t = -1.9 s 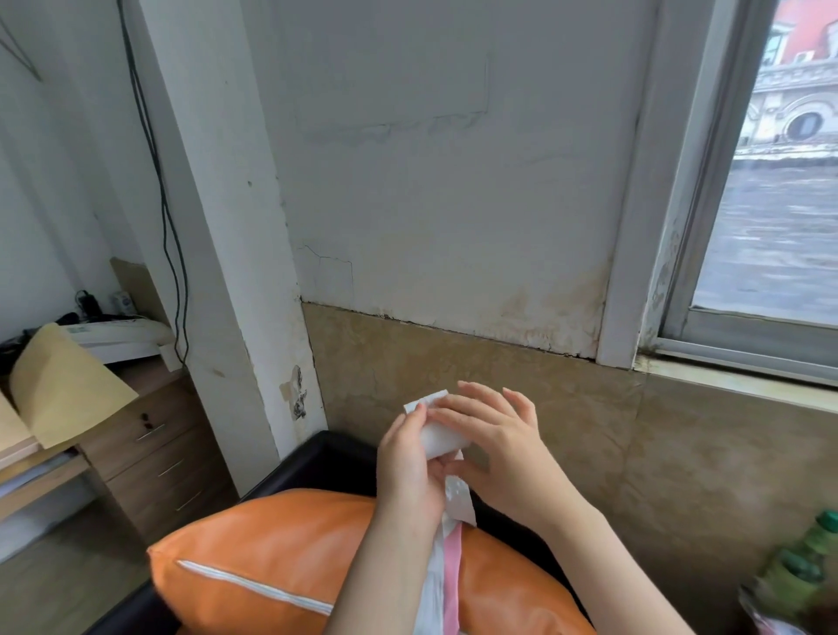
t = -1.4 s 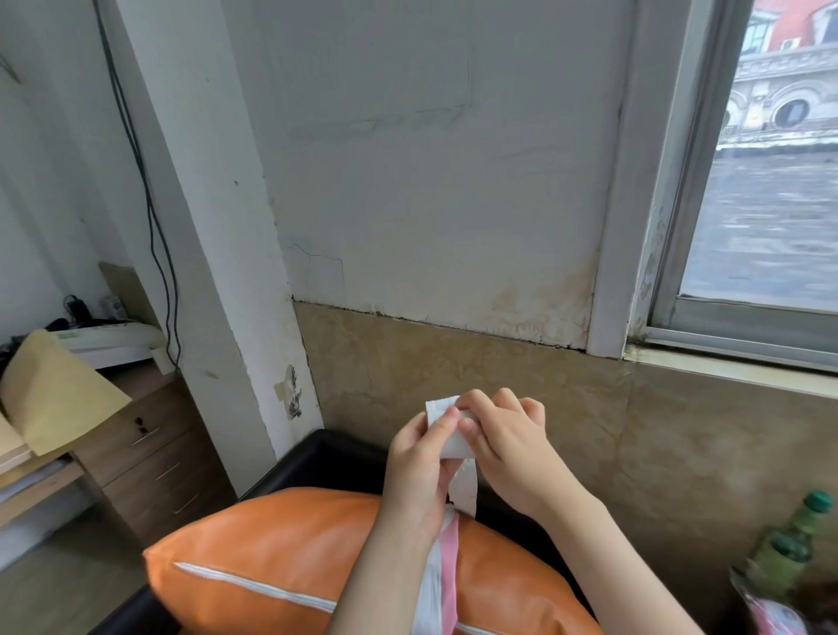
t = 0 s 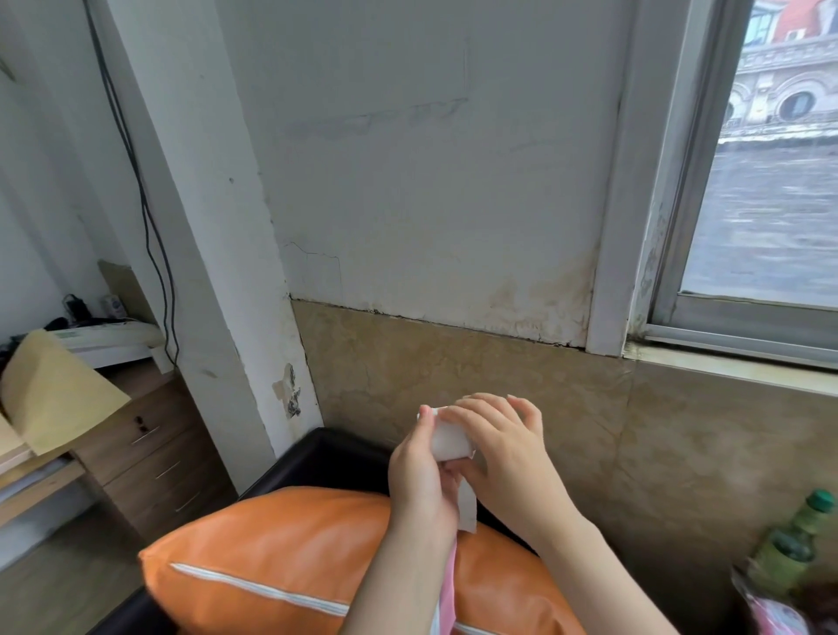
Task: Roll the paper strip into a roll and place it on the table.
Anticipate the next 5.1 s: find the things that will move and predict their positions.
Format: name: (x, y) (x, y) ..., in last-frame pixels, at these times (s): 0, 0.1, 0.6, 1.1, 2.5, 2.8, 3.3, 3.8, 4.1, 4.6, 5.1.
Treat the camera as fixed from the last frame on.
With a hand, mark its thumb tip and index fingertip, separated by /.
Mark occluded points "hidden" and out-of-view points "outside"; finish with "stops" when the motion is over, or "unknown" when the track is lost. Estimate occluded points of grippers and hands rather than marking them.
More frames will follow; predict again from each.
white paper strip roll: (450, 439) (452, 437) (462, 433) (449, 430) (397, 350) (408, 396) (436, 424) (437, 449) (448, 448) (458, 449) (441, 459)
left hand: (428, 405)/(457, 413) (430, 412)/(458, 417) (451, 403)/(471, 410) (436, 414)/(459, 412) (374, 319)/(389, 326) (387, 373)/(399, 376) (425, 404)/(444, 402) (417, 409)/(453, 404) (430, 413)/(465, 414) (454, 422)/(470, 423) (435, 424)/(459, 434)
right hand: (454, 465)/(437, 416) (457, 460)/(443, 423) (452, 411)/(464, 412) (463, 448)/(450, 418) (465, 385)/(466, 381) (462, 275)/(444, 270) (439, 445)/(428, 406) (453, 467)/(429, 437) (454, 457)/(439, 440) (452, 448)/(472, 441) (449, 447)/(450, 436)

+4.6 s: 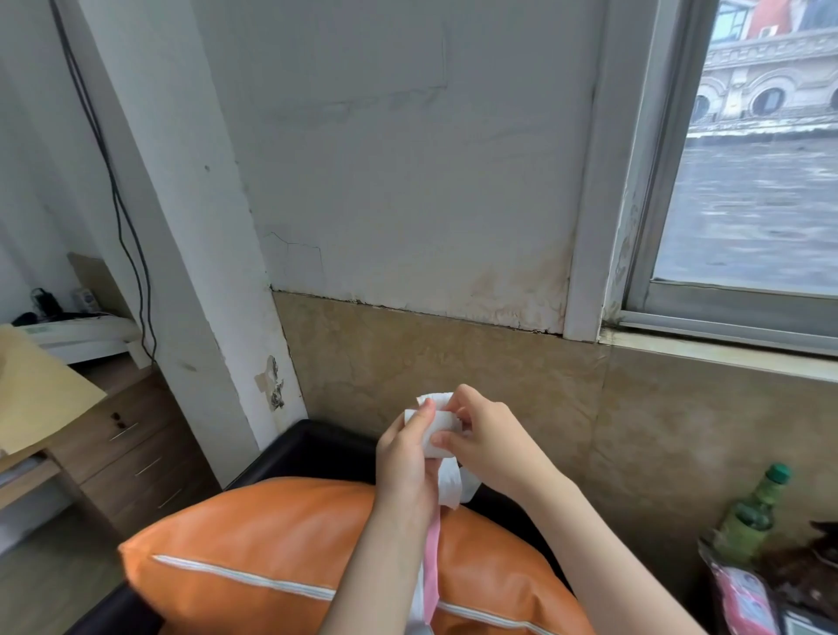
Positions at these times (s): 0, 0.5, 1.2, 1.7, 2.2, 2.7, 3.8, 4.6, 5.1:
white paper strip roll: (437, 431) (422, 441) (425, 426) (430, 424) (431, 417) (424, 413) (440, 418) stops
left hand: (433, 405)/(449, 405) (416, 408)/(438, 417) (414, 389)/(433, 386) (407, 382)/(432, 382) (424, 391)/(431, 396) (434, 388)/(436, 387) (420, 402)/(439, 386) (422, 374)/(458, 383) (431, 395)/(437, 379)
right hand: (432, 431)/(450, 422) (429, 429)/(430, 419) (429, 423)/(438, 401) (428, 427)/(421, 413) (422, 416)/(439, 400) (439, 419)/(443, 414) (449, 417)/(448, 407) (449, 415)/(451, 427) (438, 445)/(438, 392)

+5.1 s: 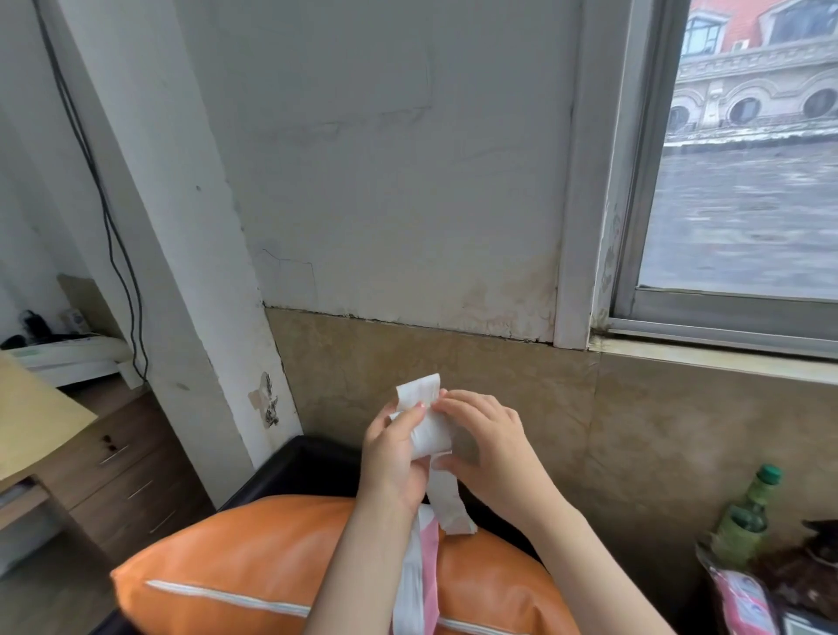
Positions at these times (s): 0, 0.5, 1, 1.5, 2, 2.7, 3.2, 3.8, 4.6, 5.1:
white paper strip roll: (428, 432) (435, 432) (432, 421) (434, 430) (444, 420) (446, 429) (446, 442) (441, 442) (443, 431) (449, 430)
left hand: (424, 408)/(430, 392) (418, 398)/(450, 393) (427, 393)/(443, 390) (423, 404)/(439, 402) (413, 391)/(457, 391) (425, 401)/(454, 402) (437, 418)/(464, 418) (428, 414)/(439, 412) (435, 403)/(448, 400) (439, 398)/(469, 394)
right hand: (432, 458)/(430, 405) (438, 431)/(462, 448) (452, 418)/(457, 436) (470, 432)/(452, 420) (469, 444)/(441, 401) (445, 444)/(440, 408) (454, 432)/(439, 415) (434, 466)/(426, 412) (444, 463)/(430, 407) (461, 433)/(449, 407)

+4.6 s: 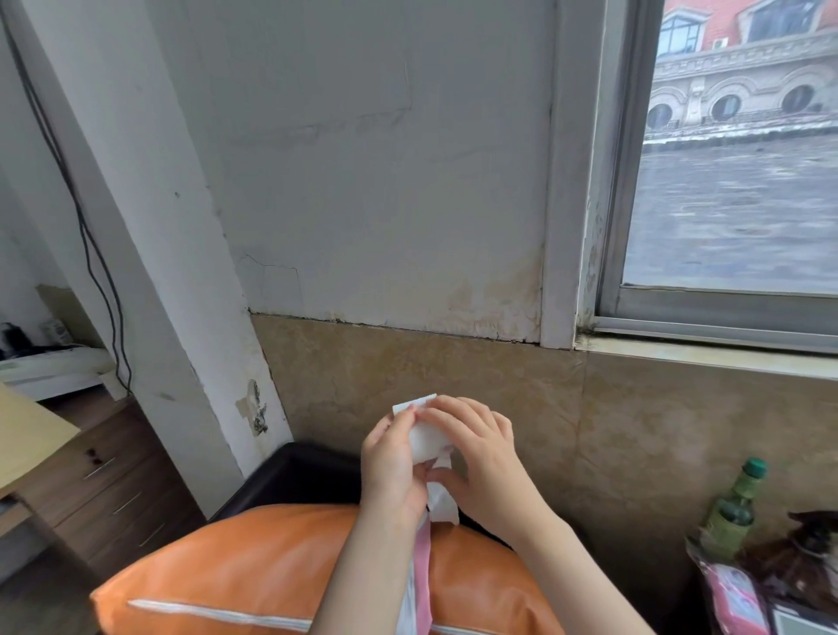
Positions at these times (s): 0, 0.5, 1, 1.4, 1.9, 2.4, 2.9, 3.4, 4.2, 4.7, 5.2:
white paper strip roll: (427, 437) (433, 437) (418, 425) (399, 409) (376, 381) (367, 349) (367, 347) (357, 350) (370, 377) (377, 373) (409, 371)
left hand: (419, 410)/(432, 406) (423, 404)/(453, 399) (404, 403)/(417, 404) (375, 389)/(393, 381) (352, 341)/(384, 348) (355, 329)/(366, 330) (349, 338)/(376, 333) (339, 321)/(373, 331) (364, 347)/(388, 352) (383, 357)/(393, 350) (401, 347)/(422, 347)
right hand: (429, 471)/(413, 414) (444, 440)/(432, 413) (421, 428)/(424, 393) (394, 415)/(388, 390) (376, 382)/(382, 379) (361, 351)/(374, 329) (377, 366)/(365, 329) (368, 370)/(359, 337) (373, 372)/(370, 363) (380, 374)/(383, 348) (403, 372)/(406, 354)

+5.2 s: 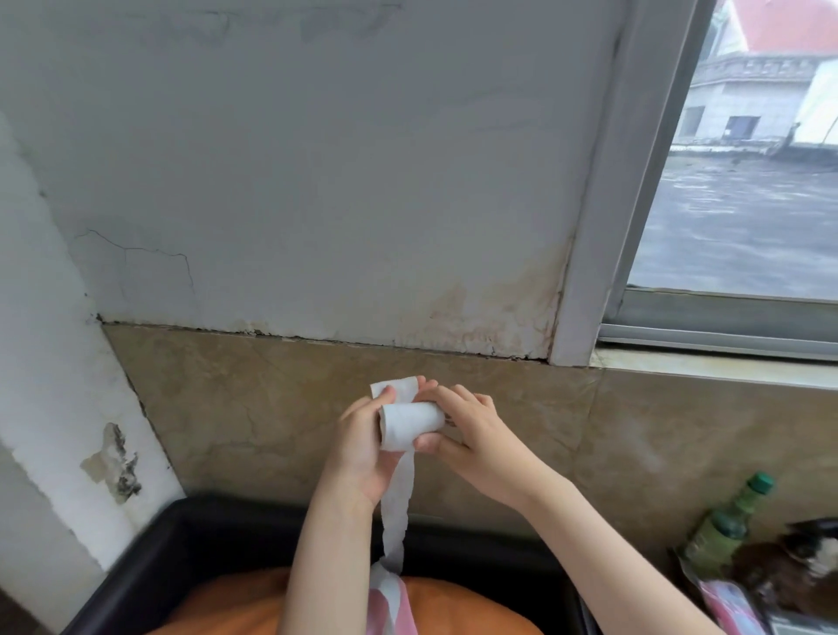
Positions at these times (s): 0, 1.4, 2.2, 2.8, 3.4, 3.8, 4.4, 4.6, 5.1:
white paper strip roll: (410, 426) (416, 376) (439, 364) (434, 381) (450, 351) (435, 373) (454, 376) stops
left hand: (391, 385)/(422, 384) (393, 352)/(409, 349) (427, 333)/(438, 337) (415, 341)/(446, 339) (447, 314)/(452, 320) (414, 338)/(437, 325) (461, 329)/(483, 343) (437, 332)/(460, 343) (423, 316)/(465, 339)
right hand: (407, 430)/(404, 398) (418, 408)/(405, 344) (424, 362)/(448, 353) (442, 397)/(431, 356) (452, 350)/(464, 349) (437, 386)/(414, 341) (450, 364)/(445, 341) (454, 408)/(439, 341) (471, 389)/(446, 341)

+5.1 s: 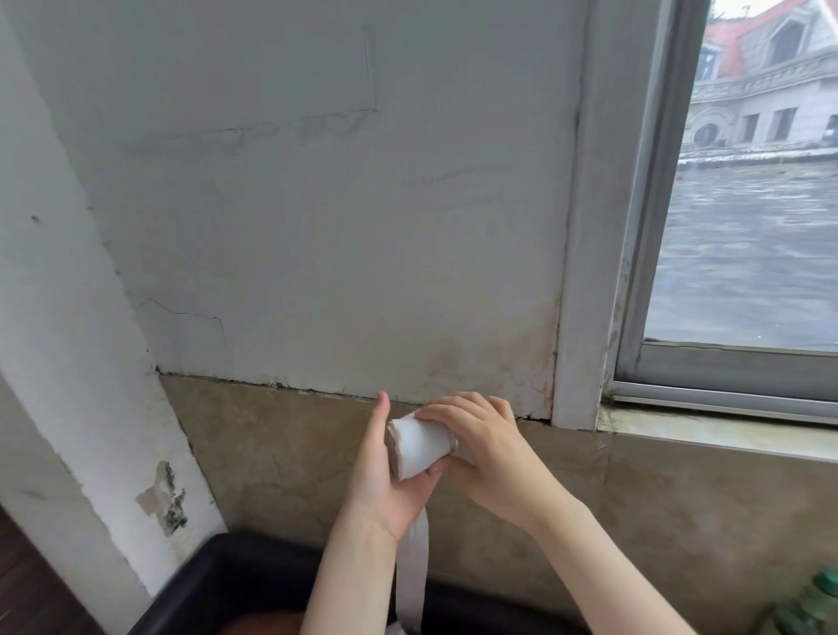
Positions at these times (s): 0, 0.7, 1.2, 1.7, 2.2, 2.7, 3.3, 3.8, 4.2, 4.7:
white paper strip roll: (420, 445) (424, 457) (434, 460) (448, 479) (453, 484) (458, 485) (448, 478) (452, 503) (459, 470) (417, 430)
left hand: (391, 389)/(440, 408) (414, 406)/(451, 430) (418, 414)/(454, 433) (475, 444)/(475, 435) (433, 408)/(487, 432) (443, 431)/(492, 435) (430, 428)/(478, 442) (440, 435)/(484, 465) (487, 456)/(503, 445) (425, 414)/(478, 404)
right hand: (442, 461)/(414, 413) (429, 462)/(414, 428) (461, 478)/(434, 427) (455, 465)/(450, 467) (475, 467)/(475, 474) (496, 444)/(481, 447) (454, 511)/(437, 436) (462, 520)/(441, 476) (464, 463)/(458, 427) (418, 489)/(423, 481)

